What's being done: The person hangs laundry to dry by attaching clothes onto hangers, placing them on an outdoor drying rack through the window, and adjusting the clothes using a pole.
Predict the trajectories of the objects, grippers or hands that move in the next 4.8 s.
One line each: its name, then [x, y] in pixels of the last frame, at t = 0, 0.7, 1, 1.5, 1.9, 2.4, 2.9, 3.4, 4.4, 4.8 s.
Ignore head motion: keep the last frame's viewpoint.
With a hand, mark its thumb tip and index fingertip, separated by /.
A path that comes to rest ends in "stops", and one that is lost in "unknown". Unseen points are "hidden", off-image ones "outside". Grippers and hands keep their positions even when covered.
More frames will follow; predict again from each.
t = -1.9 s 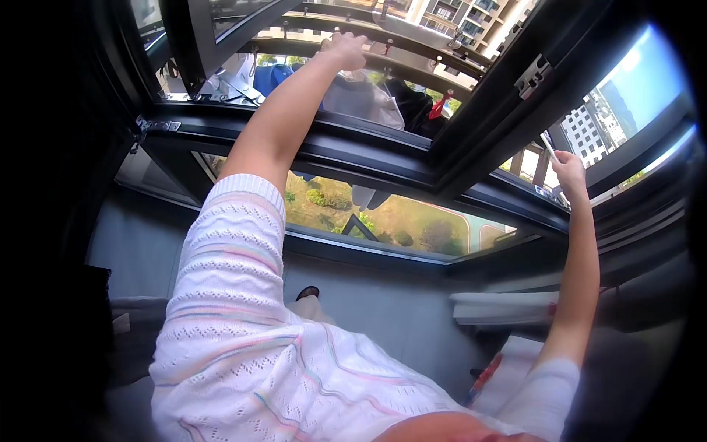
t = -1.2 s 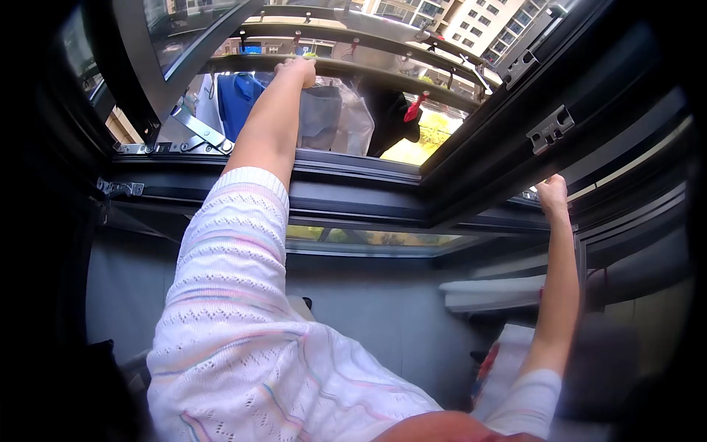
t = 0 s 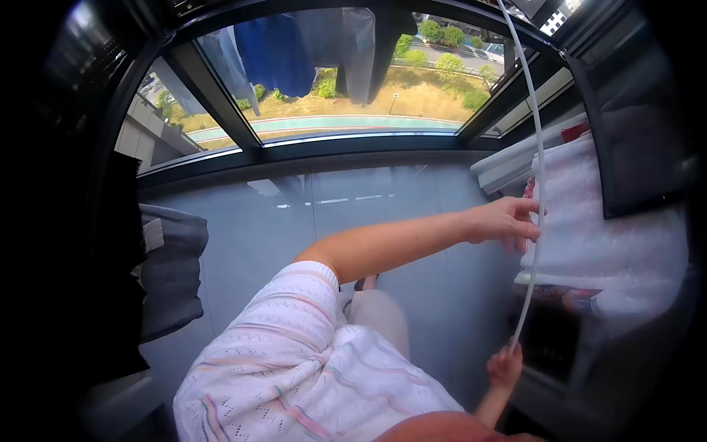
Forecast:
long white pole: [540, 166] [320, 357] [266, 389] [104, 323] [58, 269] [34, 189] [43, 128] [44, 121] [52, 109] [51, 109]
left hand: [541, 232]/[544, 219] [353, 376]/[354, 379] [271, 379]/[276, 382] [111, 327]/[116, 330] [64, 277]/[68, 280] [47, 213]/[52, 203] [48, 159]/[49, 153] [53, 130]/[55, 128] stops
right hand: [511, 356]/[513, 336] [416, 441]/[414, 435] [341, 433]/[338, 428] [174, 398]/[172, 393] [100, 335]/[98, 330] [45, 221]/[47, 210] [46, 133]/[50, 125] [46, 128]/[49, 121] [53, 116]/[57, 110] [52, 117]/[56, 112]

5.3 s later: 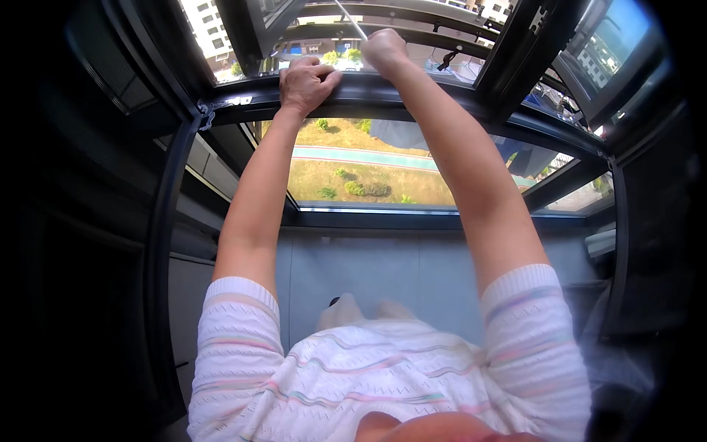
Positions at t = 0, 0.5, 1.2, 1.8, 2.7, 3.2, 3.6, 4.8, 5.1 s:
long white pole: [351, 20] [418, 71] [484, 331] [480, 431] outside [606, 405] [638, 365] [655, 314] hidden
left hand: [338, 74]/[331, 70] [339, 72]/[331, 69] [441, 201]/[468, 201] [482, 436]/[480, 437] unknown
right hand: [362, 46]/[369, 46] [441, 121]/[434, 110] [485, 415]/[483, 399] outside outside [594, 428]/[592, 429] [625, 392]/[625, 391] [655, 321]/[655, 321] [653, 318]/[652, 319]

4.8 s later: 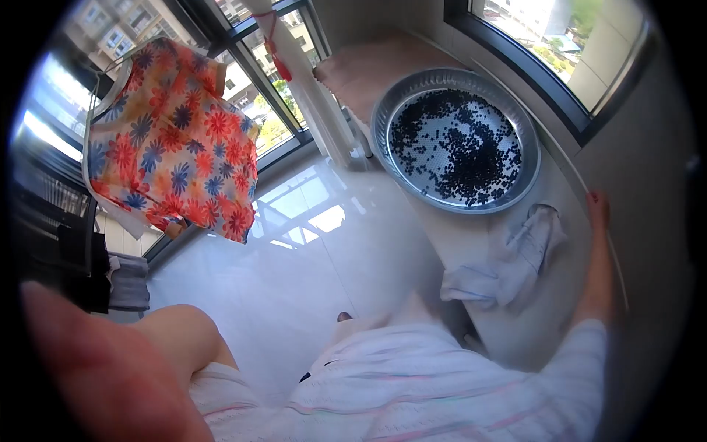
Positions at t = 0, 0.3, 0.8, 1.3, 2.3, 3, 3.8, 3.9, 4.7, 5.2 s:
gray underwear: [82, 294] [82, 294] [82, 294] [82, 294] [82, 294] [82, 294] [77, 288] [75, 287] [109, 327] [115, 328]
gray wire hanger: [68, 290] [68, 290] [68, 290] [68, 290] [68, 290] [68, 290] [60, 284] [58, 283] [83, 312] [92, 310]
right hand: [590, 194]/[592, 194] [583, 188]/[585, 189] [562, 188]/[566, 185] [286, 282]/[285, 281] [83, 311]/[82, 311] [64, 339]/[64, 342] [55, 284]/[57, 283] [54, 282]/[56, 282] [82, 327]/[84, 327] [88, 321]/[91, 323]

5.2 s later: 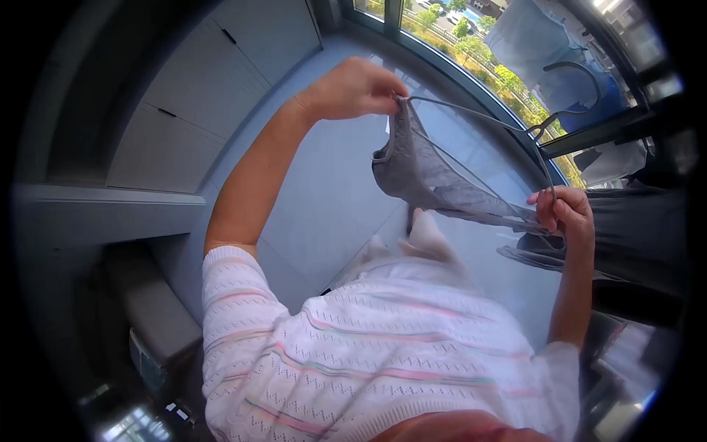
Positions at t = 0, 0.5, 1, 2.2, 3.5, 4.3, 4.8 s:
gray underwear: [436, 179] [403, 122] [340, 109] [261, 68] [248, 62] [242, 54] [234, 54]
gray wire hanger: [528, 135] [451, 50] [341, 14] [247, 7] [229, 12] [211, 15] [209, 15]
metal clothes clip: hidden hidden hidden hidden hidden outside [161, 21]
left hand: [392, 109]/[402, 98] [364, 101]/[363, 98] [293, 71]/[293, 65] [213, 48]/[212, 49] [203, 58]/[202, 58] [196, 51]/[194, 53] [194, 47]/[193, 47]
right hand: [558, 202]/[541, 203] [484, 81]/[482, 72] [308, 62]/[306, 59] [225, 36]/[224, 36] outside outside [197, 28]/[194, 23]

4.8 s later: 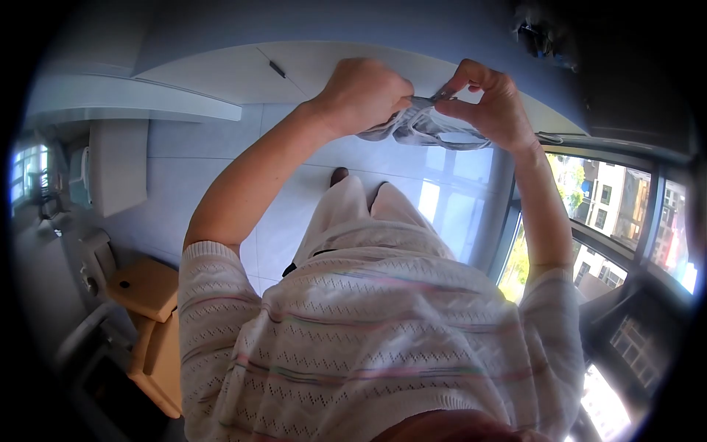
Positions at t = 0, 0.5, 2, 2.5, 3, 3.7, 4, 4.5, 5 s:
gray underwear: [420, 124] [416, 122] [392, 122] [367, 97] [434, 124] [421, 141] [427, 138] [438, 124] [419, 140]
gray wire hanger: [475, 133] [475, 112] [382, 42] [386, 27] [388, 25] [359, 27] [349, 33] [339, 21] [353, 16]
metal clothes clip: [441, 96] [279, 36] stops
left hand: [401, 106]/[401, 97] [396, 100]/[394, 91] [279, 61]/[277, 51] [470, 118]/[468, 112] [443, 90]/[447, 82] [460, 97]/[467, 88] [457, 97]/[462, 89] [455, 90]/[450, 82] [454, 105]/[460, 88]
right hand: [441, 107]/[452, 93] [456, 116]/[464, 93] [499, 128]/[482, 135] [496, 119]/[480, 125] [502, 124]/[486, 130] [504, 131]/[487, 137] [480, 137]/[493, 111] [476, 125]/[479, 112] [474, 128]/[472, 112]

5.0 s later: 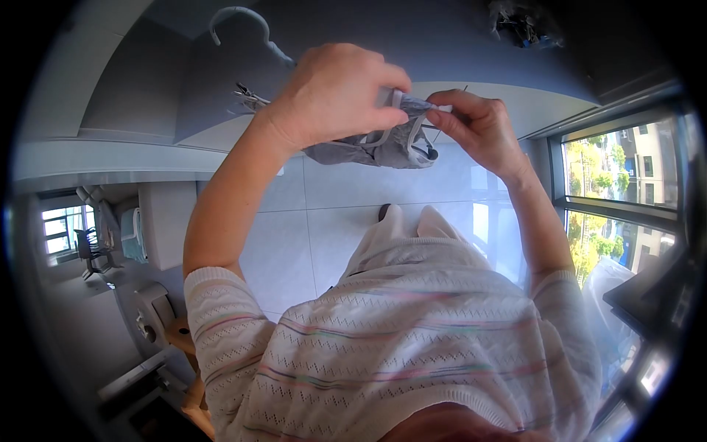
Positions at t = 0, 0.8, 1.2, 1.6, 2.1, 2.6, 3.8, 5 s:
gray underwear: [381, 144] [389, 129] [382, 129] [395, 113] [391, 105] [392, 101] [372, 122] [359, 126]
gray wire hanger: [296, 66] [297, 58] [298, 71] [300, 83] [295, 80] [292, 79] [292, 81] [299, 62]
metal clothes clip: hidden hidden hidden hidden hidden [504, 57] [391, 80] [385, 86]
left hand: [394, 103]/[396, 88] [391, 89]/[392, 77] [387, 96]/[390, 87] [379, 98]/[384, 89] [377, 92]/[380, 81] [374, 93]/[376, 83] [372, 106]/[375, 95] [369, 99]/[367, 92]
right hand: [430, 118]/[430, 106] [436, 106]/[435, 96] [441, 108]/[434, 100] [510, 37]/[509, 34] [501, 22]/[502, 24] [500, 48]/[502, 45] [390, 68]/[388, 72] [391, 91]/[394, 80]

